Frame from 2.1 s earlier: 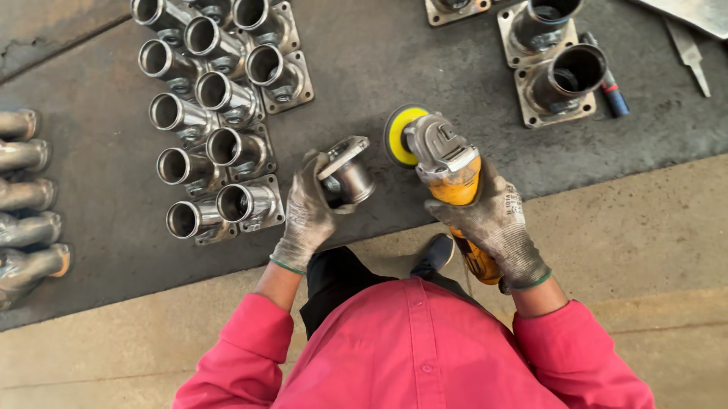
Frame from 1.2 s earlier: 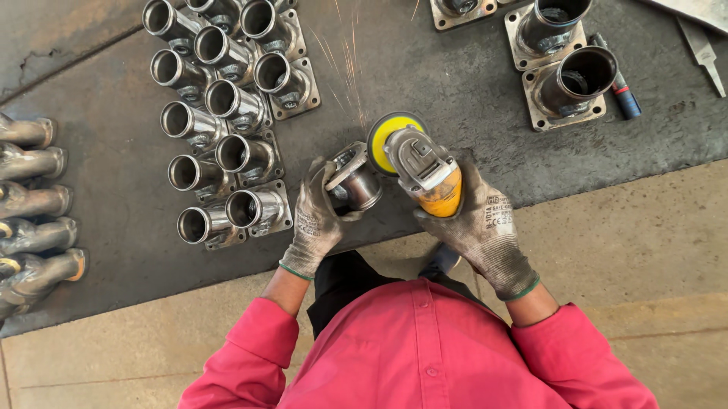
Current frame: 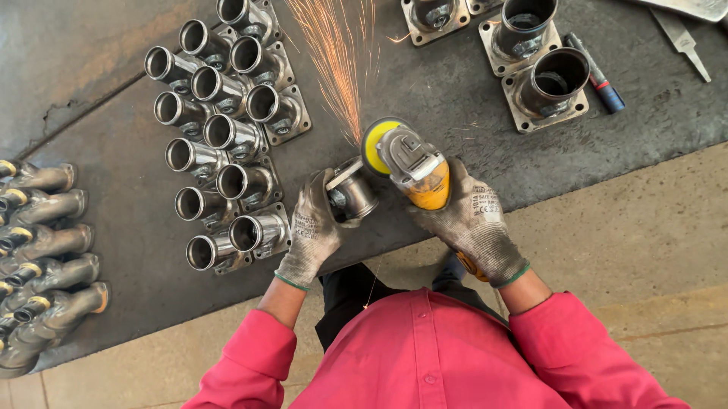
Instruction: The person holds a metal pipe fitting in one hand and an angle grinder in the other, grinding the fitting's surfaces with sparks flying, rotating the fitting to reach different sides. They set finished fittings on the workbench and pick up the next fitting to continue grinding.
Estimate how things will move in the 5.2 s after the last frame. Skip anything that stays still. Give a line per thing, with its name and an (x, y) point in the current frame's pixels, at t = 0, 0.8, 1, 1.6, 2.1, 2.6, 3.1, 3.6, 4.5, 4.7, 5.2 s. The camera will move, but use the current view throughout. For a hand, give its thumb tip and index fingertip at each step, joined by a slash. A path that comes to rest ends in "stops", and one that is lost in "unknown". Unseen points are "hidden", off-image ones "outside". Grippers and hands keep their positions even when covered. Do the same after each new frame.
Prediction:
yellow angle grinder: (417, 174) (420, 167) (418, 169) (420, 166) (422, 170) (419, 167) (418, 166) (421, 167) (393, 182) (427, 154) (407, 174)
right hand: (408, 211)/(438, 163) (408, 204)/(439, 155) (407, 206)/(435, 158) (408, 204)/(439, 158) (411, 210)/(444, 169) (408, 204)/(441, 164) (405, 203)/(439, 161) (406, 204)/(442, 167) (394, 212)/(422, 166) (411, 192)/(442, 151) (395, 214)/(427, 166)

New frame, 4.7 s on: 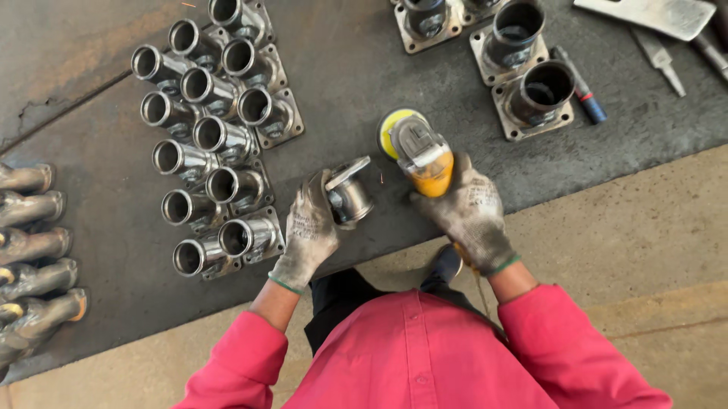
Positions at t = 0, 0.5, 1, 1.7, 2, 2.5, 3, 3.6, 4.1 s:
yellow angle grinder: (423, 161) (402, 181) (416, 165) (486, 167) (497, 166) (497, 169) (498, 176) (486, 180) (404, 166)
steel pipe fitting with square flange: (349, 192) (348, 195) (349, 191) (341, 186) (339, 189) (331, 180) (330, 180) (356, 186) (353, 187)
left hand: (351, 224)/(324, 170) (351, 221)/(324, 168) (350, 219)/(322, 167) (359, 213)/(301, 160) (363, 229)/(296, 201) (315, 199)/(312, 152) (358, 197)/(343, 155) (373, 209)/(330, 163) (371, 203)/(325, 164)
right hand: (407, 198)/(437, 158) (391, 219)/(422, 173) (404, 203)/(436, 168) (501, 159)/(464, 142) (521, 154)/(475, 142) (518, 160)/(471, 146) (516, 166)/(472, 147) (478, 185)/(468, 161) (407, 210)/(420, 149)

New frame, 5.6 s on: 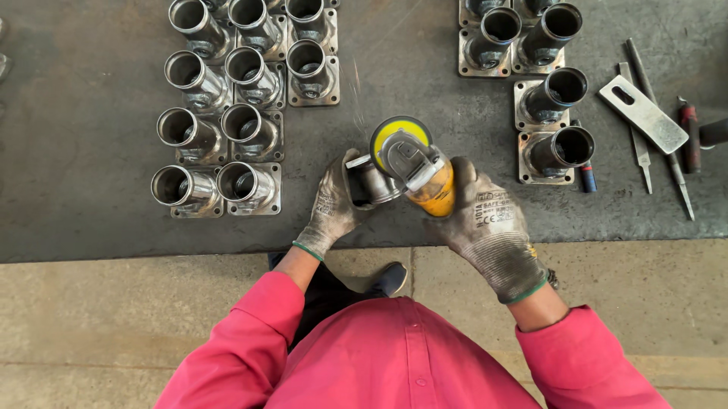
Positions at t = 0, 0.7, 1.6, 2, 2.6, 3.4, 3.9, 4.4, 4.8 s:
yellow angle grinder: (423, 178) (447, 180) (422, 152) (447, 147) (471, 172) (518, 212) (514, 210) (504, 203) (465, 192)
steel pipe fitting with square flange: (374, 178) (375, 173) (374, 161) (376, 159) (377, 185) (395, 183) (392, 189) (396, 189) (396, 194)
left hand: (379, 197)/(354, 147) (380, 198)/(354, 148) (376, 187)/(370, 134) (379, 189)/(367, 138) (373, 221)/(362, 162) (380, 208)/(390, 149) (384, 214)/(370, 160) (398, 217)/(372, 162) (400, 221)/(374, 168)
right hand: (429, 220)/(459, 170) (432, 203)/(474, 164) (421, 187)/(452, 136) (435, 184)/(471, 138) (456, 202)/(471, 160) (532, 209)/(499, 182) (531, 212)/(498, 183) (482, 224)/(499, 185) (448, 233)/(485, 186)

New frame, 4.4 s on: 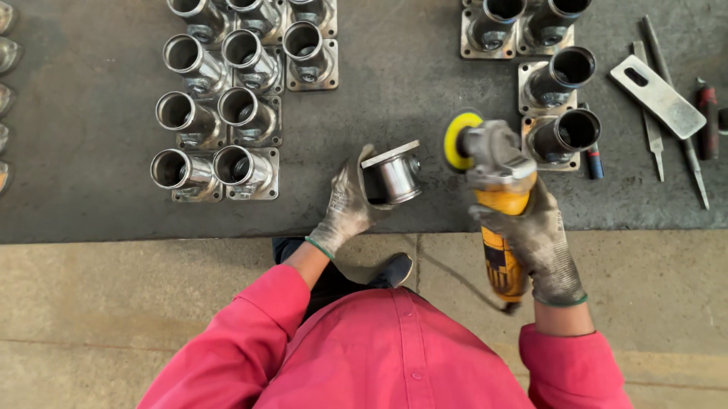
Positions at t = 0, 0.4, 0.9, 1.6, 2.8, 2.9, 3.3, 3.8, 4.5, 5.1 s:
yellow angle grinder: (500, 187) (459, 176) (464, 174) (430, 176) (460, 146) (481, 137) (427, 180) (440, 175) (423, 178) (506, 175)
steel pipe fitting with square flange: (392, 174) (392, 180) (393, 178) (385, 185) (391, 179) (393, 178) (382, 184) (388, 182) (380, 185) (377, 160)
left hand: (395, 203)/(368, 146) (397, 207)/(370, 153) (396, 209)/(369, 154) (397, 211)/(371, 155) (399, 205)/(372, 151) (396, 208)/(371, 152) (396, 210)/(371, 153) (398, 210)/(369, 151) (400, 209)/(371, 151) (363, 191)/(346, 122)
right hand: (477, 209)/(497, 170) (441, 217)/(479, 170) (447, 217)/(488, 167) (430, 219)/(471, 170) (451, 193)/(495, 144) (464, 186)/(521, 126) (429, 222)/(468, 166) (441, 217)/(480, 169) (440, 219)/(464, 167) (491, 171)/(499, 146)

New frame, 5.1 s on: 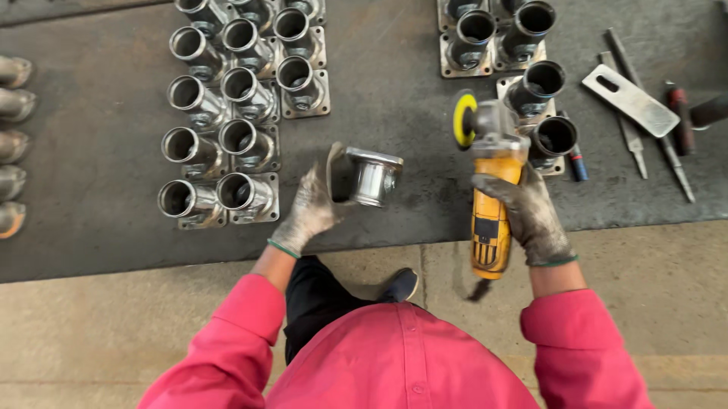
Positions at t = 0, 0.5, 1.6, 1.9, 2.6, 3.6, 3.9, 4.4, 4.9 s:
yellow angle grinder: (494, 182) (501, 194) (454, 189) (435, 178) (428, 174) (432, 171) (417, 177) stops
steel pipe fitting with square flange: (372, 176) (377, 182) (360, 163) stops
left hand: (360, 207)/(340, 143) (361, 196)/(373, 148) (357, 181)/(340, 132) stops
right hand: (478, 179)/(485, 155) (510, 188)/(480, 168) (437, 203)/(449, 170) (414, 208)/(443, 167) (409, 207)/(444, 167) (415, 204)/(452, 167) (404, 211)/(439, 170) (399, 212)/(433, 168) (403, 207)/(434, 166)

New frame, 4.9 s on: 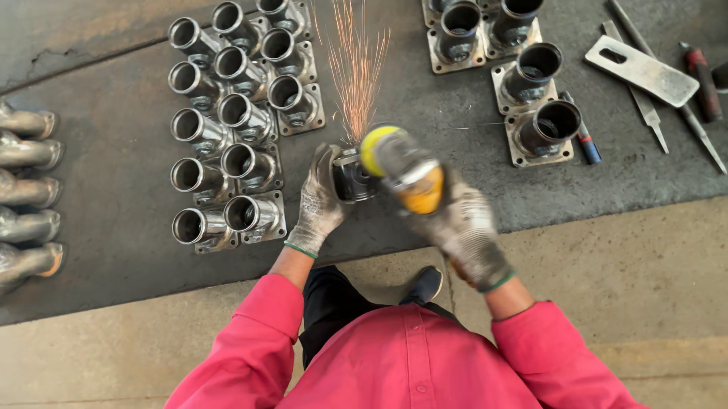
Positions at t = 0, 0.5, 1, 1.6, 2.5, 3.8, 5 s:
yellow angle grinder: (412, 175) (484, 182) (491, 185) (487, 208) (433, 207) (456, 245) (442, 214)
steel pipe fitting with square flange: (354, 176) (363, 179) (367, 192) (379, 207) (369, 206) (369, 186) (371, 188)
left hand: (361, 189)/(334, 146) (367, 209)/(344, 163) (378, 233)/(328, 190) (371, 213)/(371, 174) (370, 211)/(368, 174) (382, 198)/(358, 160) (396, 203)/(367, 158)
right hand: (402, 213)/(430, 168) (472, 180)/(474, 164) (486, 181)/(477, 167) (469, 221)/(478, 190) (423, 248)/(439, 191) (442, 286)/(461, 229) (427, 258)/(450, 196)

